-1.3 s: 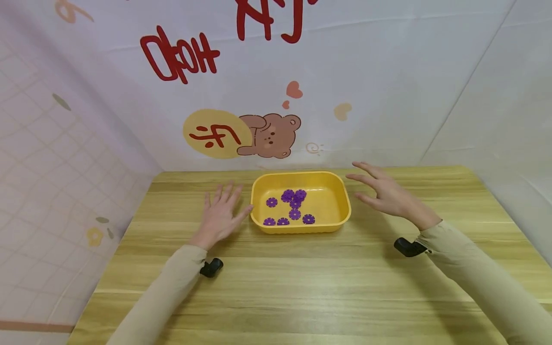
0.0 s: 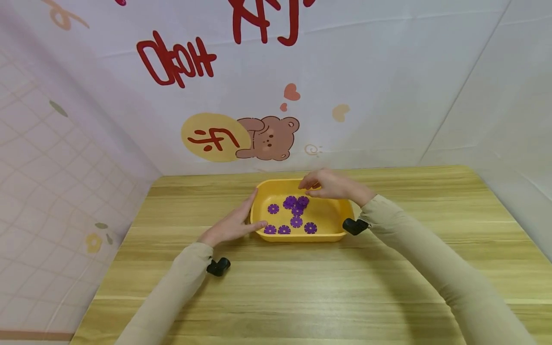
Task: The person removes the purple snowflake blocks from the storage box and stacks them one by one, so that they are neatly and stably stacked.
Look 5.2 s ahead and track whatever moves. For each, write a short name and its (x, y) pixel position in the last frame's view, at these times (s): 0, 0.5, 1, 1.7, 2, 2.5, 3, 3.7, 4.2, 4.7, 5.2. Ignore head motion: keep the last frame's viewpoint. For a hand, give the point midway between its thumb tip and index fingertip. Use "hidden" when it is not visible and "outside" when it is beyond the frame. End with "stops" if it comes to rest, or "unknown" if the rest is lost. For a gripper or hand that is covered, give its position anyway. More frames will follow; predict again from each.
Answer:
purple snowflake block: (304, 201) (304, 201) (301, 203) (297, 206) (296, 207) (295, 208) (294, 210) (295, 210) (294, 209) (294, 205) (302, 196)
right hand: (303, 192) (302, 196) (303, 201) (300, 207) (299, 209) (297, 210) (297, 212) (297, 213) (296, 211) (296, 208) (304, 200)

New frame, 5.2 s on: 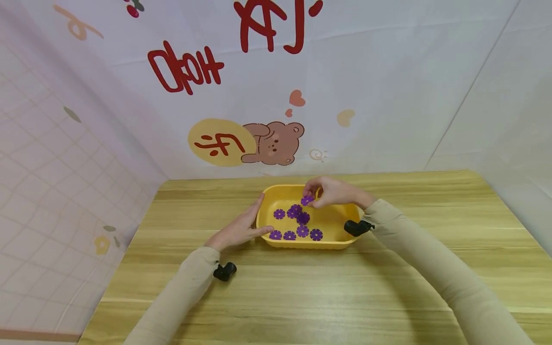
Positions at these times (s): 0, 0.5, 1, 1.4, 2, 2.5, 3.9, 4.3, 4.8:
purple snowflake block: (307, 200) (326, 193) (344, 190) (354, 193) (366, 195) (374, 198) (385, 207) stops
right hand: (309, 204) (328, 196) (345, 194) (355, 195) (367, 196) (376, 200) (388, 209) (390, 210) (380, 203)

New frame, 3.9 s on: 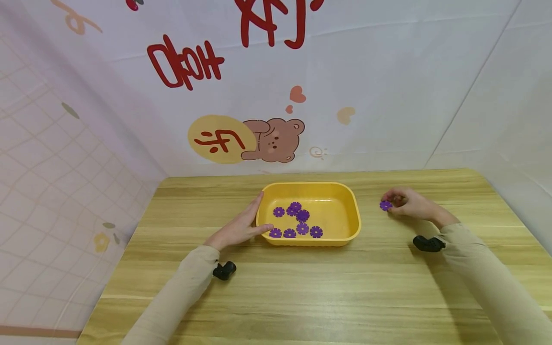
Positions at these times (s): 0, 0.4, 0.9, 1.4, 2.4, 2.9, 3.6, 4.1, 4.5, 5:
right hand: (388, 207) (391, 207) (380, 200) (357, 194) (318, 190) (306, 195) (302, 212) stops

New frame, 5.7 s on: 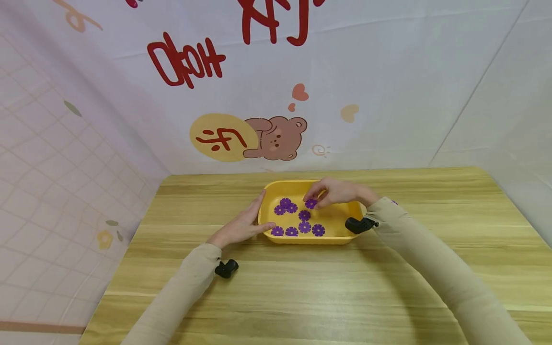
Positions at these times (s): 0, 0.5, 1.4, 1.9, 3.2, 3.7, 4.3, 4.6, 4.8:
purple snowflake block: (311, 203) (326, 196) (362, 183) (375, 184) (391, 203) stops
right hand: (311, 206) (324, 200) (361, 185) (375, 186) (394, 204) stops

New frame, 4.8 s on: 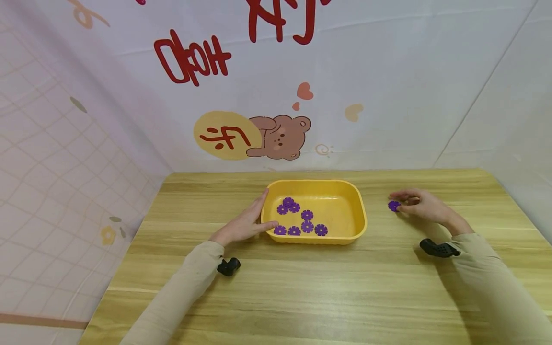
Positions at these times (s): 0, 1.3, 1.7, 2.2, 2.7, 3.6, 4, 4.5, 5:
right hand: (397, 203) (343, 191) (330, 194) (315, 194) (307, 199) (307, 217) (307, 217) (306, 215) (303, 211)

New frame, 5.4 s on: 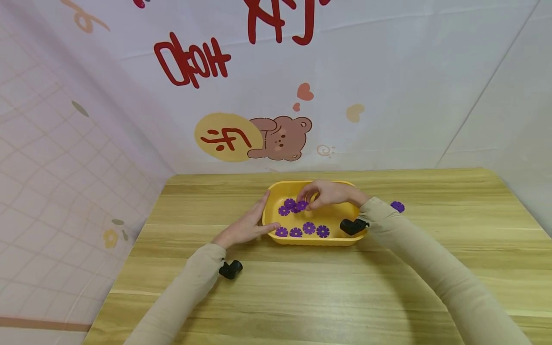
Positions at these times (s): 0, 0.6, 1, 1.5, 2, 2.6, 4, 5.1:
purple snowflake block: (302, 205) (308, 196) (313, 197) (326, 194) (339, 195) (357, 191) (395, 199) (397, 205)
right hand: (303, 207) (308, 198) (313, 199) (326, 197) (341, 197) (358, 194) (397, 201) (401, 207)

